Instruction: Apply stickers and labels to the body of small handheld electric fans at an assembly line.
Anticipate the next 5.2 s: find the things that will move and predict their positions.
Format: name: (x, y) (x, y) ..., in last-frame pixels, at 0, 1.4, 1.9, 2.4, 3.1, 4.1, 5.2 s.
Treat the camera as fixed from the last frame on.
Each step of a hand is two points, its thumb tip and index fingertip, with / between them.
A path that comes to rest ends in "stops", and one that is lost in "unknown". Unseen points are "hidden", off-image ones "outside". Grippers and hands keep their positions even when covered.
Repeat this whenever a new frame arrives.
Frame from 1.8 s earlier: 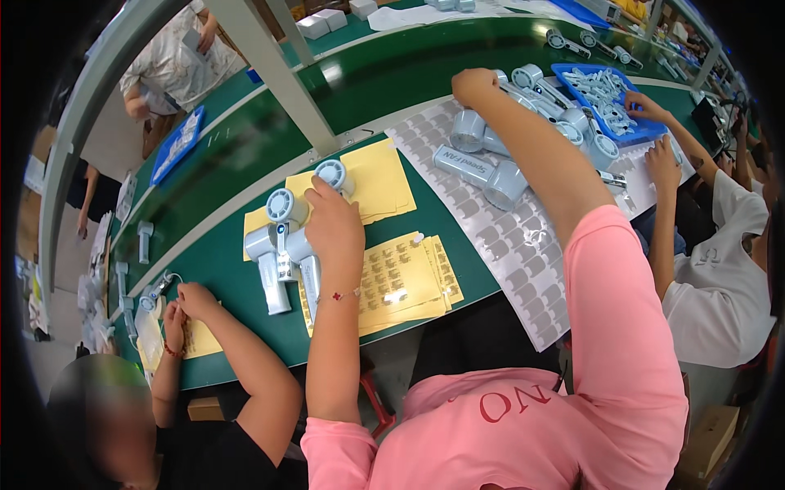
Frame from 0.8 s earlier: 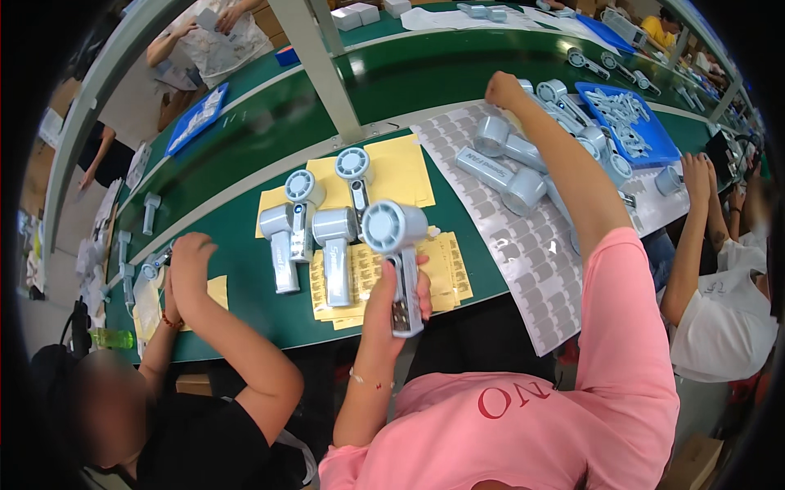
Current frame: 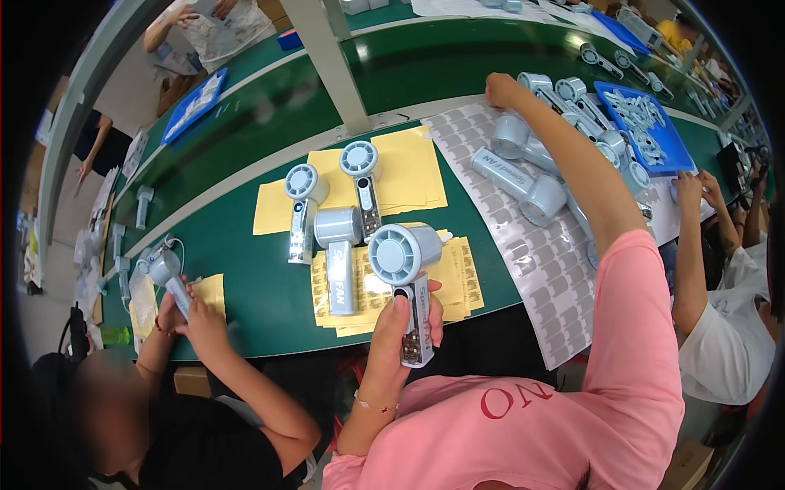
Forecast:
light blue handheld fan: (410, 287) (402, 303) (412, 313) (416, 312) (416, 314) (421, 311) (396, 322)
gray die-cut sticker: hidden (450, 356) (453, 362) (453, 361) (450, 357) (452, 358) (438, 375)
left hand: (395, 292)/(437, 284) (397, 279)/(428, 262) (404, 285)/(428, 274) (409, 286)/(433, 279) (406, 289)/(437, 281) (408, 293)/(448, 282) (385, 308)/(429, 283)
right hand: (494, 102)/(492, 99) (456, 360)/(456, 347) (459, 366)/(460, 352) (460, 367)/(461, 353) (456, 364)/(463, 355) (458, 362)/(466, 358) (450, 369)/(430, 332)

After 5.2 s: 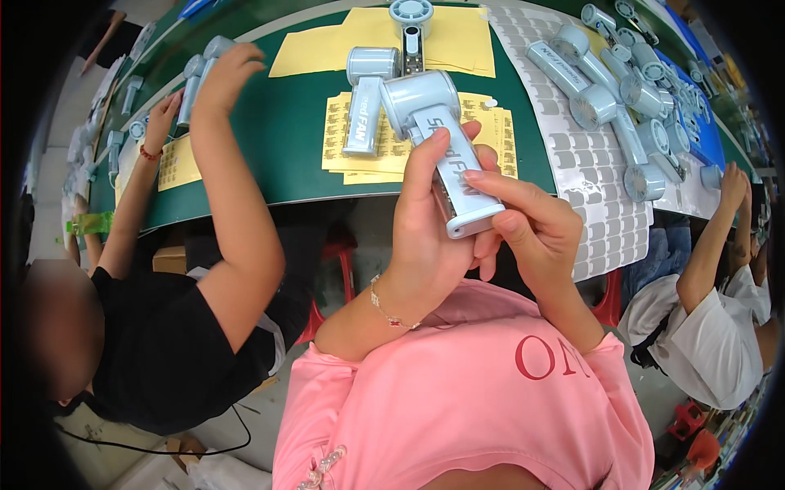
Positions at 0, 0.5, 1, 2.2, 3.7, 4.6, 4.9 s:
light blue handheld fan: (438, 145) (419, 95) (460, 89) (468, 89) (469, 118) (476, 132) (474, 129)
small white applicator tab: (491, 103) (491, 103) (486, 106) hidden (496, 209) (491, 217) (487, 214)
left hand: (424, 132)/(475, 127) (399, 72)/(447, 91) (482, 85)/(448, 106) (484, 82)/(457, 107) (421, 71)/(511, 105) (436, 77)/(519, 119) (433, 79)/(519, 119)
right hand: (496, 215)/(472, 173) (495, 134)/(477, 120) (492, 112)/(499, 113) (500, 138)/(507, 135) (504, 205)/(506, 199) (495, 218)/(502, 212) (490, 218)/(503, 215)

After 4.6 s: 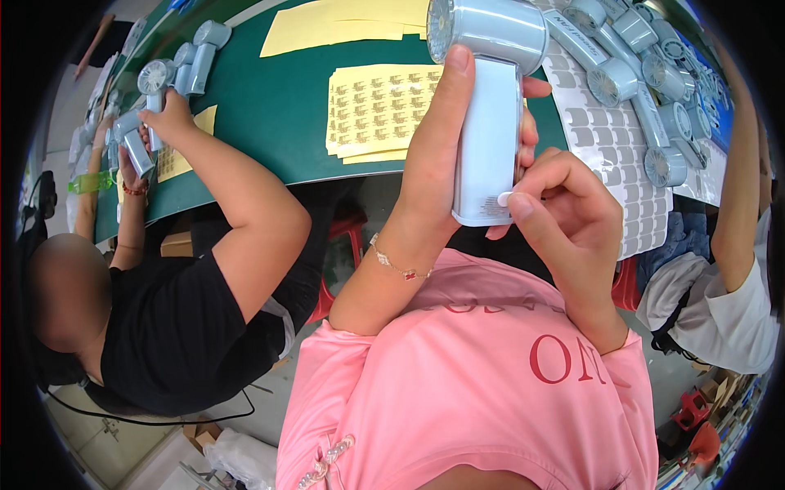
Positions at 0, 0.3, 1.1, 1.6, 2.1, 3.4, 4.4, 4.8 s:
light blue handheld fan: (489, 104) (487, 101) (468, 99) (326, 11) (311, 47) stops
light blue handheld fan: hidden hidden hidden outside outside (469, 72) (473, 78) (483, 82)
small clear printed label: (491, 205) (488, 202) (465, 213) hidden hidden hidden hidden hidden
small white applicator tab: (505, 200) (501, 196) (559, 120) hidden hidden (497, 117) (503, 157) (495, 170)
left hand: (442, 43)/(537, 91) (438, 45)/(537, 91) (387, 64)/(522, 87) (354, 22)/(309, 42) (424, 39)/(390, 23) (482, 74)/(452, 81) (436, 42)/(493, 72) (447, 44)/(503, 73)
right hand: (510, 200)/(518, 194) (504, 200)/(518, 197) (498, 213)/(572, 130) unknown

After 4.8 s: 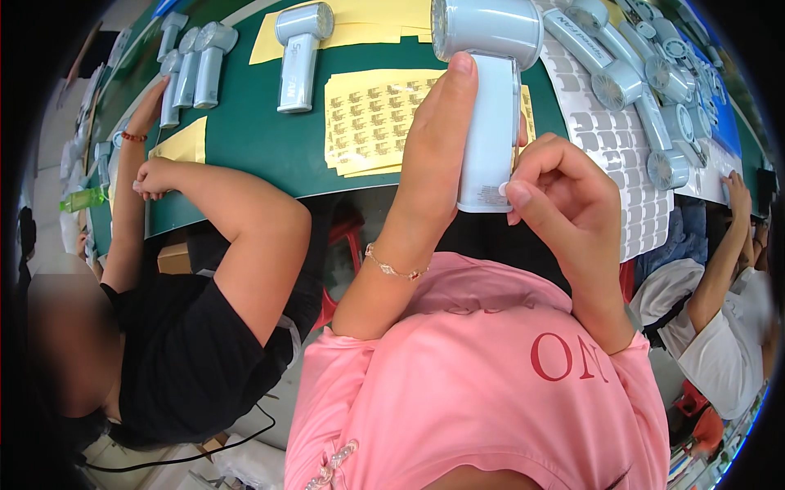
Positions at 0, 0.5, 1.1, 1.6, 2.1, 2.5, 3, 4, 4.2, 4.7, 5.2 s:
light blue handheld fan: (489, 92) (488, 94) (485, 101) (415, 80) (449, 75) (452, 90) (434, 88) (414, 115) (409, 116) (405, 116) (409, 106)
light blue handheld fan: outside outside outside outside outside outside outside (494, 4) stops
small clear printed label: (487, 194) (486, 197) (483, 201) (428, 181) hidden hidden hidden (440, 209) (436, 209) (435, 207) (442, 191)
small white applicator tab: (504, 189) (502, 193) (501, 195) (547, 84) (505, 88) hidden hidden (501, 89) stops
left hand: (453, 53)/(510, 82) (448, 50)/(511, 88) (446, 57)/(509, 93) (390, 56)/(435, 70) (463, 72)/(439, 87) (458, 92)/(431, 99) (436, 80)/(436, 76) (372, 103)/(447, 108) (372, 102)/(443, 106) (362, 105)/(434, 105) (369, 98)/(437, 106)
right hand: (510, 184)/(519, 181) (508, 189)/(517, 186) (500, 196)/(520, 202) (555, 94)/(552, 93) (508, 92)/(518, 98) outside outside outside outside outside outside

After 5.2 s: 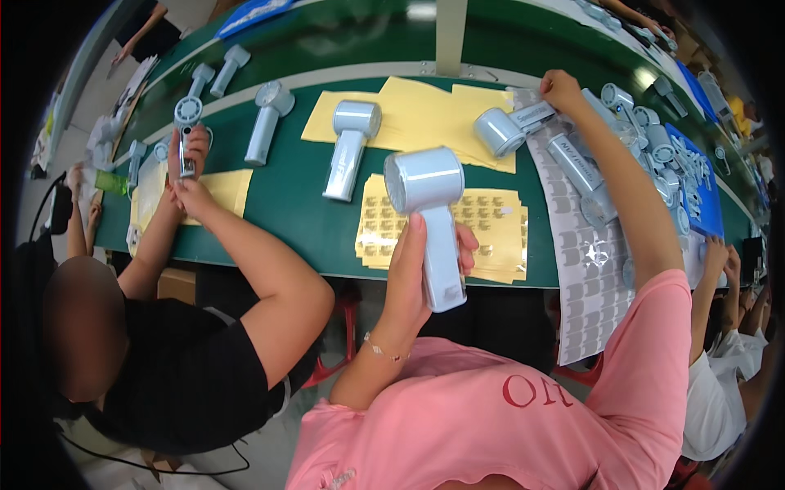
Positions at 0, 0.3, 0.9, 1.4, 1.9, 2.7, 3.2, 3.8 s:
light blue handheld fan: (434, 220) (436, 199) (459, 231) (484, 247) (483, 252) stops
gray die-cut sticker: hidden (594, 69) (507, 347) (504, 322) stops
small clear printed label: (450, 294) (476, 254) hidden hidden hidden hidden hidden hidden
left hand: (407, 211)/(456, 225) (406, 182)/(460, 182) (460, 218)/(479, 217) (480, 221)/(495, 219) (480, 227)/(496, 225) (485, 234)/(499, 222) stops
right hand: (543, 93)/(542, 89) (605, 81)/(606, 66) (515, 347)/(520, 341) (505, 330)/(515, 319) stops

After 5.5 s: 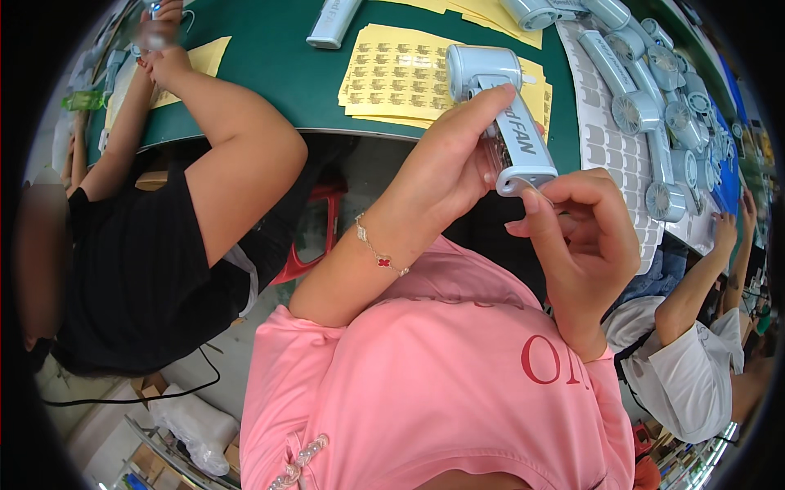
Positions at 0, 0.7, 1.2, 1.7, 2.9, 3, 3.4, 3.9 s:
light blue handheld fan: hidden (504, 133) (520, 148) (414, 26) (369, 22) stops
light blue handheld fan: hidden hidden hidden (634, 11) (517, 40) (495, 40) (480, 44) (472, 46)
right hand: (527, 196)/(545, 186) (520, 216)/(571, 149) (514, 211)/(542, 165) (500, 176)/(522, 61) (538, 168)/(536, 150) (592, 123)/(595, 114) (593, 109)/(590, 108) (593, 103)/(599, 102)

